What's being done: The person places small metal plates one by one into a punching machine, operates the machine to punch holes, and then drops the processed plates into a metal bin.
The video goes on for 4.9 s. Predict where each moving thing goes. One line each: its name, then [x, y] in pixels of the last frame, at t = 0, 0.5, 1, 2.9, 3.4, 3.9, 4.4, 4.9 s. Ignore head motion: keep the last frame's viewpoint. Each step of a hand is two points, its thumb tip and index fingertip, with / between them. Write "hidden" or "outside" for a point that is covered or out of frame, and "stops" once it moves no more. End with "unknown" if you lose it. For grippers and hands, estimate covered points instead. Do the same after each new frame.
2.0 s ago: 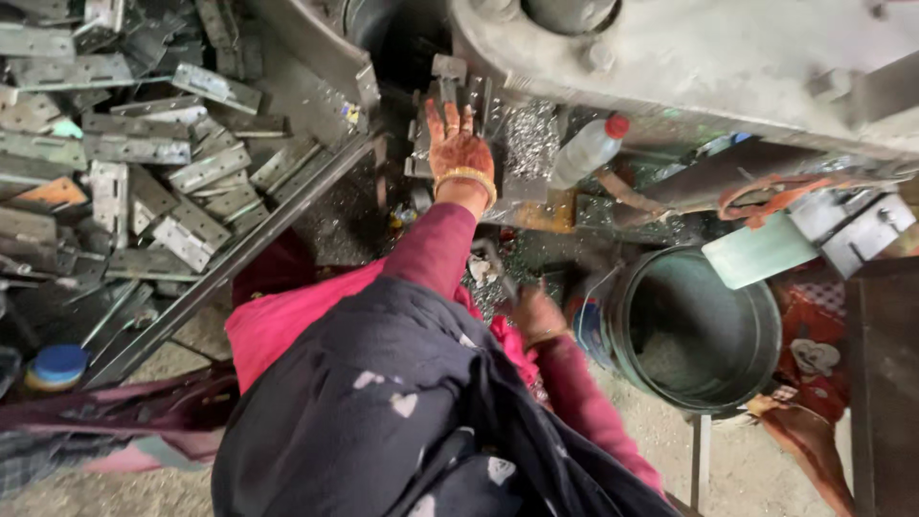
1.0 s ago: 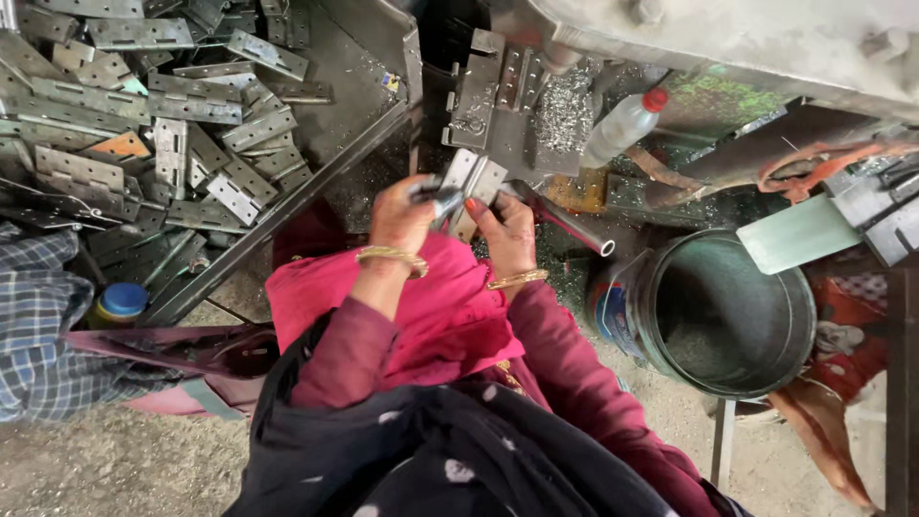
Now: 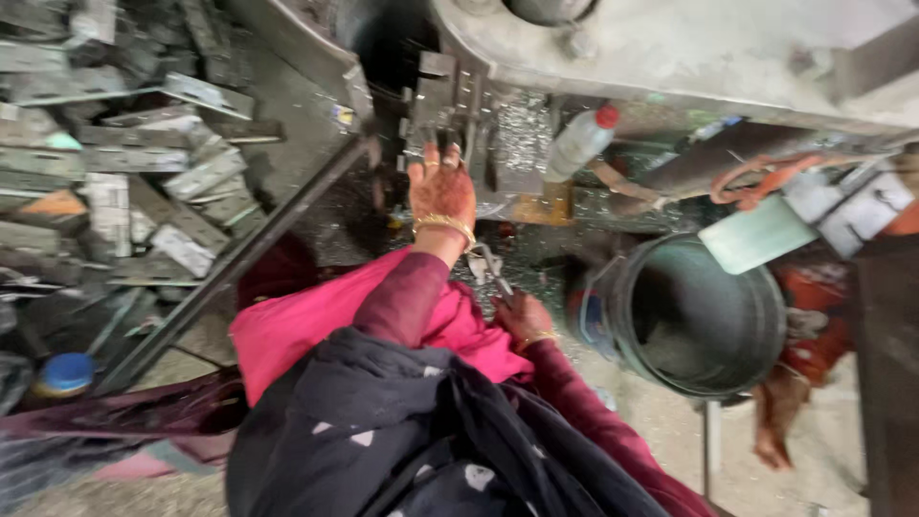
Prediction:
bent metal lever handle: [494, 273] [493, 266] [496, 251] [489, 261] [496, 250] [487, 264] [494, 253] [494, 261]
metal hinge plate: [442, 141] [433, 119] [437, 92] [425, 124] [430, 115] [426, 101] [432, 81] hidden
left hand: [456, 165]/[454, 148] [456, 145]/[453, 130] [451, 145]/[456, 126] [434, 165]/[428, 145] [457, 168]/[451, 158] [462, 146]/[462, 128] [469, 129]/[468, 115] [260, 130]/[268, 105]

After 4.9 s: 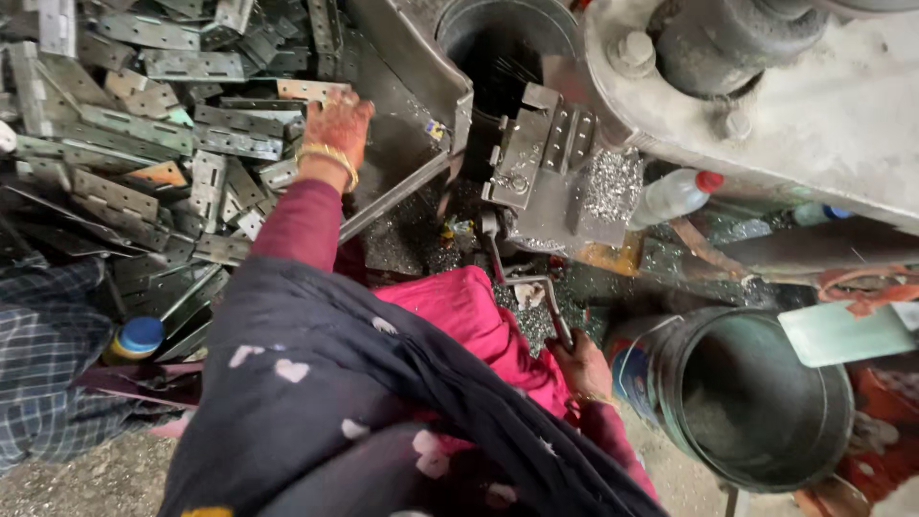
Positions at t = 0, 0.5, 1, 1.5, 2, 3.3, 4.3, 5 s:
bent metal lever handle: [553, 304] [617, 327] [617, 327] [617, 327] [571, 306] [546, 314] [549, 308] [555, 303]
metal hinge plate: [312, 92] [457, 223] [561, 229] [549, 239] [548, 213] [541, 172] [542, 158] [542, 227]
left hand: [353, 130]/[365, 107] [437, 219]/[444, 191] [533, 218]/[527, 198] [517, 210]/[512, 200] [542, 237]/[538, 226] [539, 211]/[537, 193] [537, 206]/[542, 175] [532, 236]/[537, 212]
right hand: [544, 342]/[556, 343] [490, 285]/[517, 246] [556, 246]/[554, 225] [560, 247]/[560, 225] [568, 333]/[585, 320] [544, 334]/[556, 345] [543, 332]/[559, 338] [549, 329]/[567, 329]

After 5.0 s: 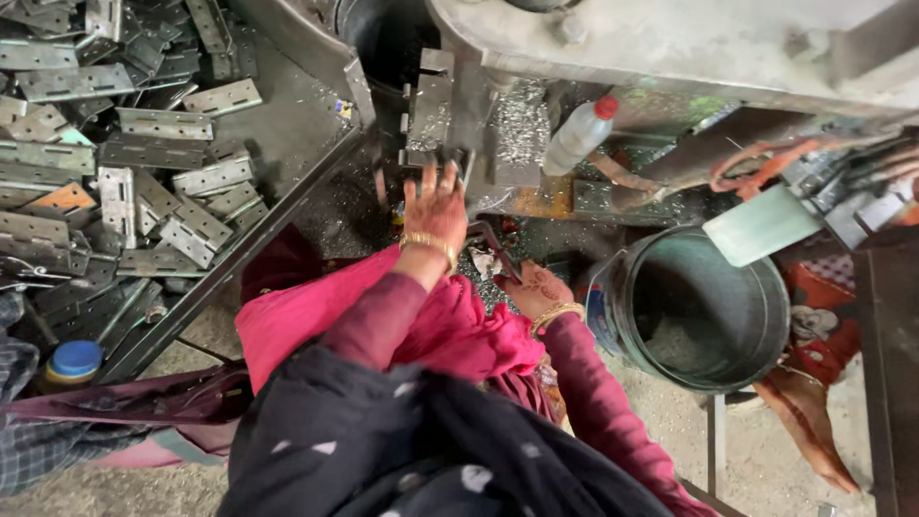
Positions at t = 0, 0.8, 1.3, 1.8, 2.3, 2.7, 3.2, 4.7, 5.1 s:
bent metal lever handle: [498, 250] [497, 267] [502, 255] [502, 257] [497, 262] [508, 209] [497, 217] [511, 266] [497, 254]
metal hinge plate: [449, 167] [444, 128] [444, 112] hidden hidden hidden hidden hidden hidden
metal hinge plate: [214, 174] [214, 174] [214, 174] [214, 174] [214, 174] [394, 203] [456, 153] [445, 99] [449, 154]
left hand: [462, 191]/[464, 169] [464, 155]/[469, 132] [462, 158]/[464, 140] [354, 137]/[357, 130] [224, 160]/[224, 152] [398, 195]/[400, 185] [457, 173]/[456, 152] [475, 138]/[470, 126] [465, 199]/[459, 169]
right hand: [502, 279]/[520, 276] [499, 295]/[511, 300] [505, 296]/[511, 286] [504, 290]/[518, 295] [502, 290]/[522, 284] [410, 241]/[425, 194] [503, 243]/[526, 206] [509, 291]/[525, 293] [499, 282]/[514, 283]

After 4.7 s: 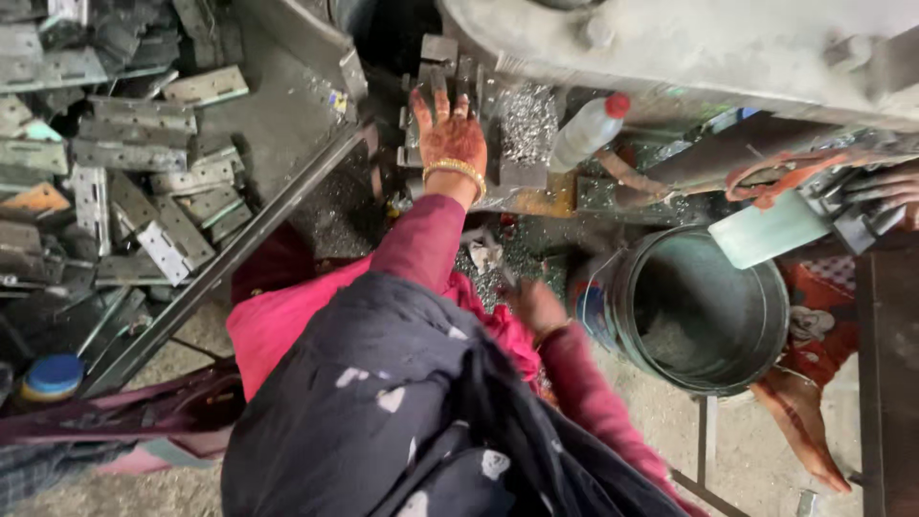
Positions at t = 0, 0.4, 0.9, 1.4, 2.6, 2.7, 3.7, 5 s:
metal hinge plate: [447, 95] [448, 152] [464, 136] [449, 130] [434, 107] [438, 93] hidden hidden
metal hinge plate: [144, 113] [144, 113] [144, 113] [144, 113] [144, 113] [144, 113] [101, 92] [447, 133]
left hand: [473, 132]/[468, 118] [462, 198]/[456, 166] [483, 161]/[479, 149] [469, 167]/[467, 153] [465, 149]/[463, 137] [462, 147]/[460, 134] [163, 98]/[153, 90] [467, 166]/[466, 158]

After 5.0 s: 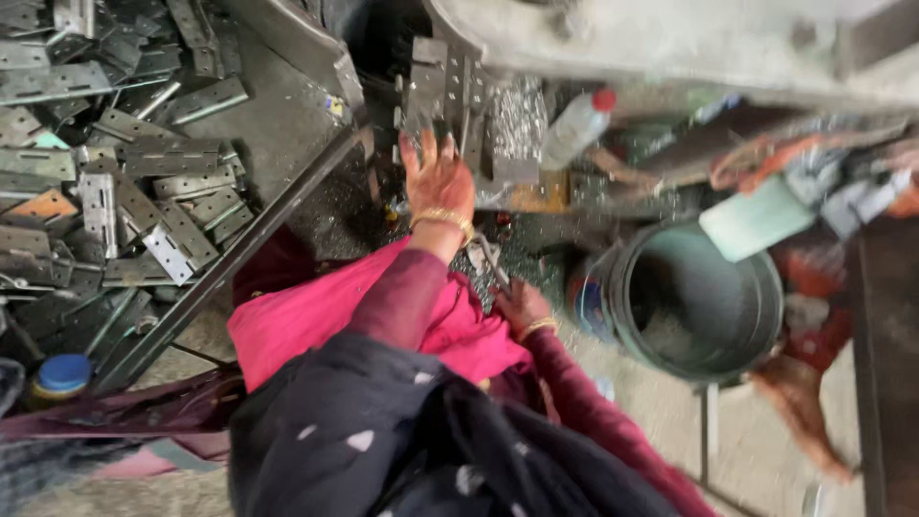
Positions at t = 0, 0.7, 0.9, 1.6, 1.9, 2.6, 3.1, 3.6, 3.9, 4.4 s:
metal hinge plate: [445, 138] [442, 123] [436, 112] [436, 104] [434, 87] [468, 186] [455, 166] [447, 138] [444, 114] [444, 101]
left hand: [466, 171]/[465, 163] [461, 160]/[458, 150] [460, 157]/[462, 147] [457, 148]/[458, 139] [461, 138]/[464, 131] [466, 212]/[466, 188] [464, 185]/[462, 176] [467, 171]/[467, 163] [468, 155]/[469, 138] [464, 150]/[461, 144]

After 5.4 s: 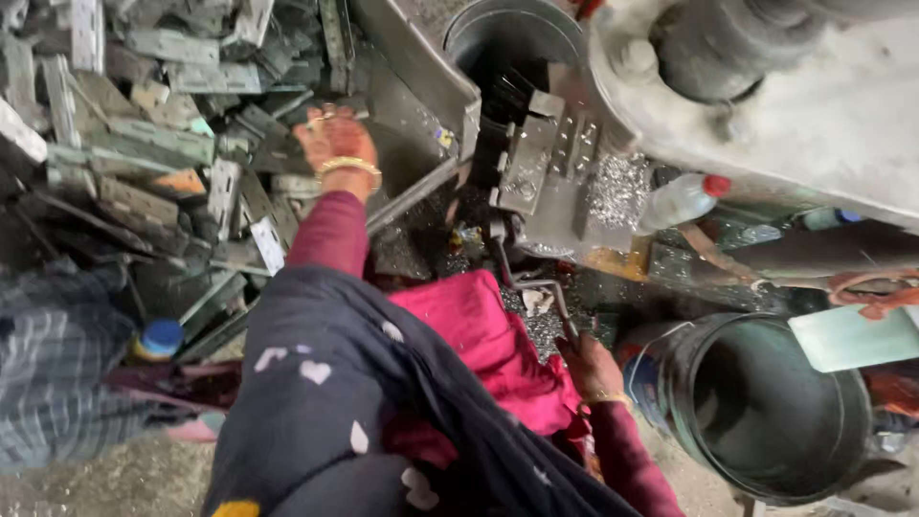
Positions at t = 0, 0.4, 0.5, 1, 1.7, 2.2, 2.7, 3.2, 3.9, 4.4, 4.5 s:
bent metal lever handle: [560, 304] [566, 288] [561, 286] [555, 260] [551, 272] [551, 305] [550, 297] [547, 302] [551, 302] [556, 306] [547, 304]
metal hinge plate: [337, 111] [344, 110] [347, 134] [379, 159] [548, 241] [556, 198] [556, 207] [559, 194] [551, 159] [571, 141] [559, 150]
left hand: [352, 135]/[346, 108] [349, 128]/[352, 96] [353, 134]/[354, 101] [391, 174]/[390, 147] [527, 248]/[538, 227] [542, 217]/[539, 199] [537, 219]/[528, 201] [539, 213]/[533, 192] [541, 188]/[535, 178] [549, 177]/[548, 160] [544, 182]/[546, 163]
right hand: [555, 340]/[567, 344] [574, 330]/[591, 328] [573, 331]/[586, 327] [538, 290]/[565, 263] [569, 301]/[588, 294] [548, 335]/[563, 344] [548, 330]/[562, 336] [546, 330]/[563, 334] [547, 340]/[555, 330] [550, 329]/[564, 334] [547, 331]/[563, 335]

